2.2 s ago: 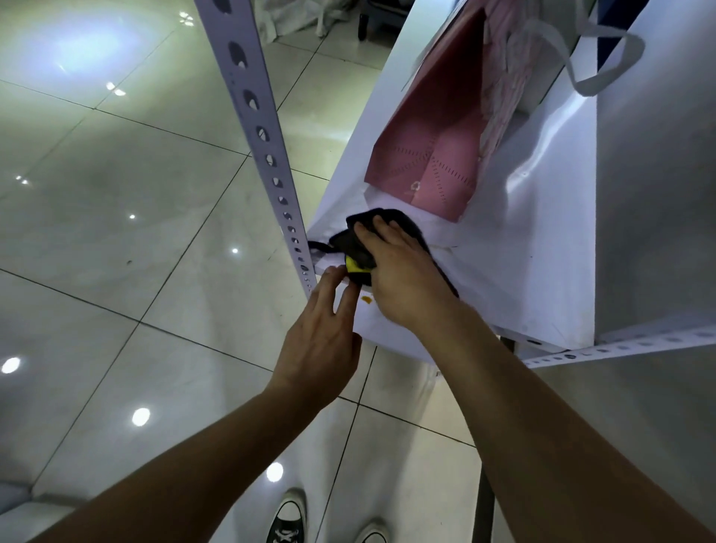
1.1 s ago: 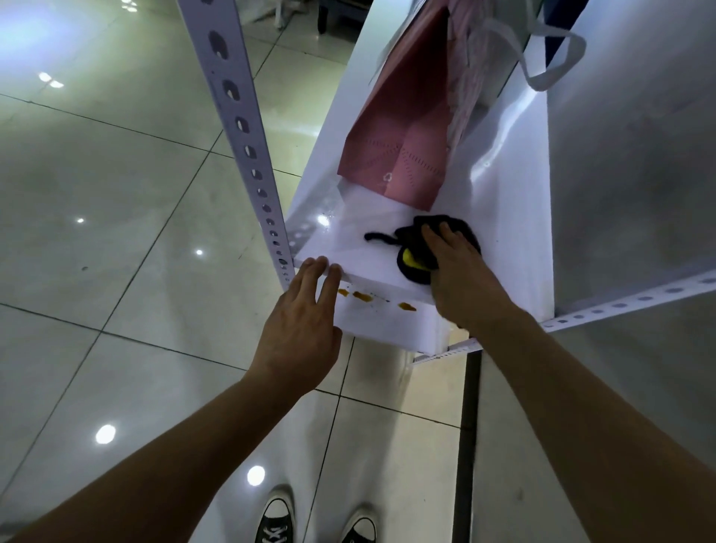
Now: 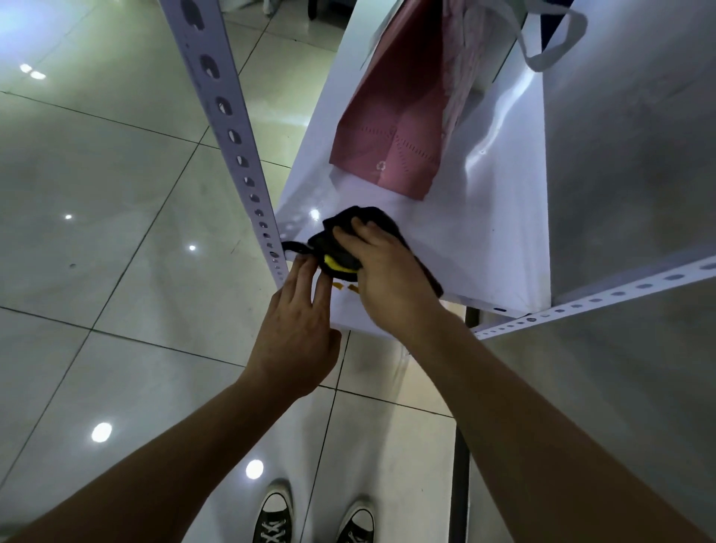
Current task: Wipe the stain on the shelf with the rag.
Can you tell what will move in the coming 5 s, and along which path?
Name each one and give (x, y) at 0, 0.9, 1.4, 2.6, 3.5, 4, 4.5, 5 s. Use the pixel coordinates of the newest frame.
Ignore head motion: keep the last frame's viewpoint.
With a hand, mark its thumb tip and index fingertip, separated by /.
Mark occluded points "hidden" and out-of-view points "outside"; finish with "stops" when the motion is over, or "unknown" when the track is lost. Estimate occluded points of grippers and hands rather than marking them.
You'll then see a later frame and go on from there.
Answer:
black and yellow rag: (358, 242) (484, 242) (463, 271) (398, 326) (361, 273) (320, 294) (352, 295) (361, 296)
left hand: (329, 321)/(327, 261) (337, 331)/(323, 263) (334, 327)/(321, 263) (354, 365)/(359, 330) (335, 354)/(335, 322) stops
right hand: (367, 265)/(342, 222) (488, 276)/(484, 228) (466, 302)/(463, 249) (409, 342)/(413, 316) (354, 281)/(358, 262) (326, 305)/(318, 289) (367, 310)/(362, 291) (358, 301)/(360, 288)

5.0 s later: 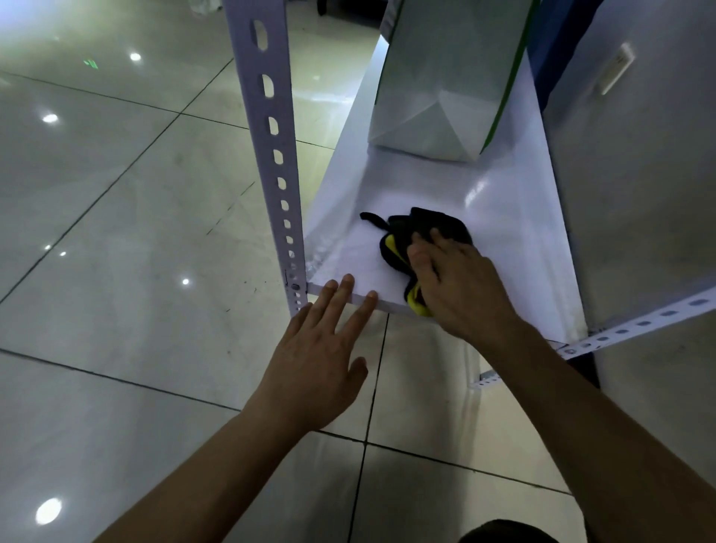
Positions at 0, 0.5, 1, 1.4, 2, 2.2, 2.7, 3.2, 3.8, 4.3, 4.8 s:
black and yellow rag: (423, 246) (395, 212) (404, 206) (523, 244) (453, 285) (446, 298) (437, 433) hidden hidden hidden hidden
left hand: (371, 353)/(373, 284) (373, 357)/(372, 285) (365, 354)/(370, 285) (369, 355)/(372, 286) (369, 356)/(369, 289) (368, 393)/(363, 325) outside/(284, 527) unknown
right hand: (420, 250)/(418, 237) (371, 215)/(390, 185) (392, 207)/(405, 180) (515, 241)/(532, 220) (446, 319)/(448, 269) (453, 325)/(442, 283) outside/(432, 354) unknown

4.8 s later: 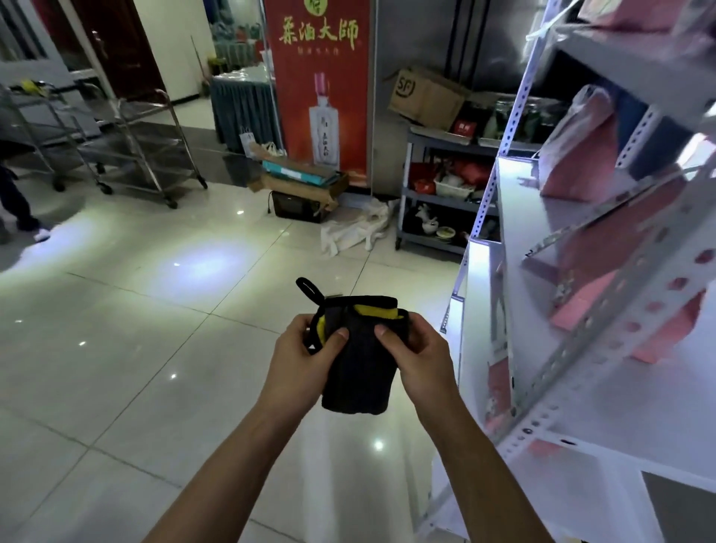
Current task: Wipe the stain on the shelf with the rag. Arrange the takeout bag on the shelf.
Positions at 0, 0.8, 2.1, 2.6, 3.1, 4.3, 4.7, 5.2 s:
black and yellow rag: (358, 353) (434, 320) outside outside outside outside stops
left hand: (342, 330)/(337, 324) (427, 309)/(430, 284) outside outside outside (600, 528)/(610, 490) (378, 471)/(393, 438) (299, 317)/(308, 300)
right hand: (378, 329)/(380, 318) (465, 321)/(471, 313) outside outside outside (629, 514)/(628, 475) (419, 471)/(422, 437) (328, 317)/(328, 298)

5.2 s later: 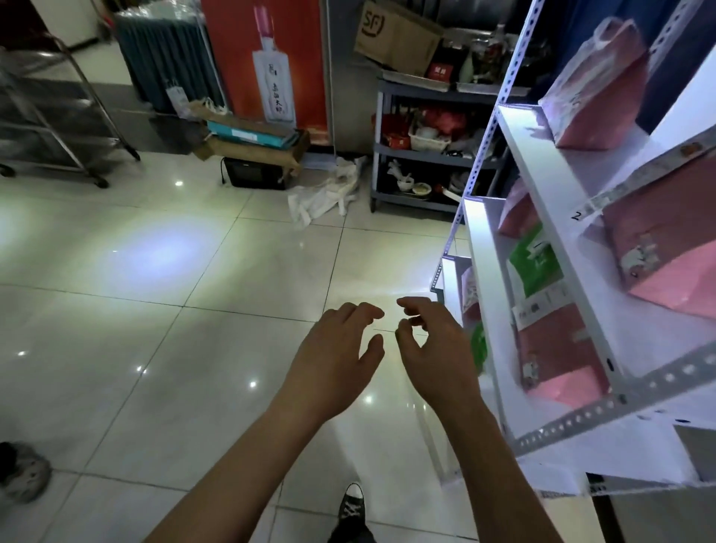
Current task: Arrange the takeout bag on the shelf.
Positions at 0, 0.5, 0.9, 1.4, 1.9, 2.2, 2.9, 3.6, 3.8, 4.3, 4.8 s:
left hand: (379, 335)/(382, 311) (350, 203)/(357, 190) (356, 134)/(368, 126) (407, 76)/(418, 73) (480, 47)/(494, 41) (507, 84)/(523, 80) (482, 77)/(494, 78) (470, 79)/(479, 81) (459, 97)/(467, 98) (447, 136)/(454, 138) (449, 157)/(457, 159)
right hand: (403, 325)/(398, 302) (373, 203)/(372, 186) (384, 142)/(387, 129) (434, 82)/(437, 73) (496, 53)/(501, 44) (515, 92)/(524, 84) (501, 86)/(506, 78) (492, 118)/(497, 116) (472, 131)/(478, 131) (445, 161)/(453, 160) (460, 177)/(468, 174)

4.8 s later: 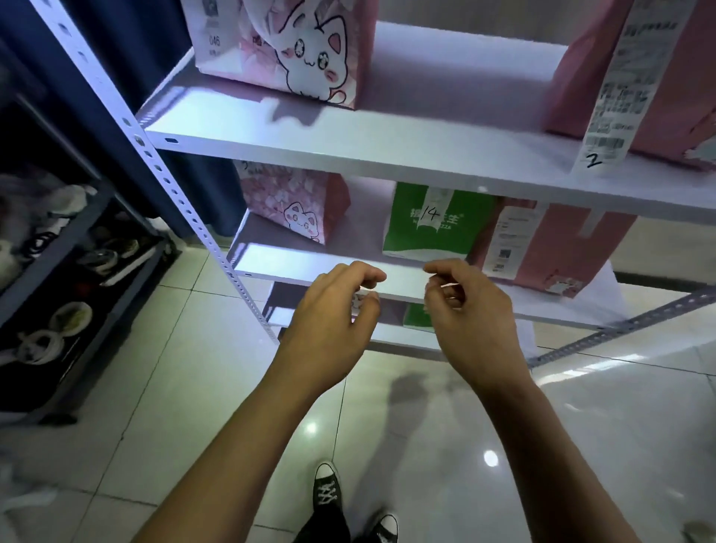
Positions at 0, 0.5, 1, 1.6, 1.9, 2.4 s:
left hand: (372, 292)/(385, 276) (309, 302)/(317, 288) (308, 362)/(316, 351) (340, 383)/(350, 371) (355, 374)/(366, 360) (537, 159)/(548, 131)
right hand: (433, 285)/(423, 267) (344, 287)/(333, 275) (333, 363)/(323, 353) (361, 392)/(351, 379) (377, 373)/(366, 361) (585, 137)/(579, 97)

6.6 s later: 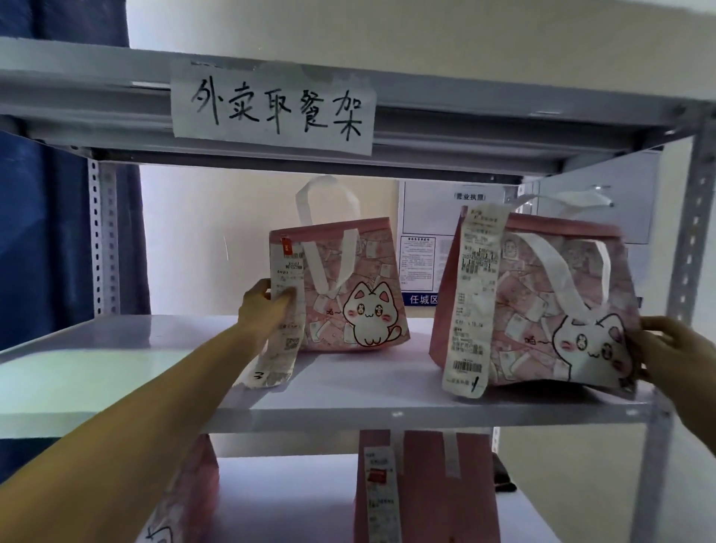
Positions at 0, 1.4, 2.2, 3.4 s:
pink cat takeout bag with receipt marked 1: hidden (112, 311) (100, 287) (83, 287)

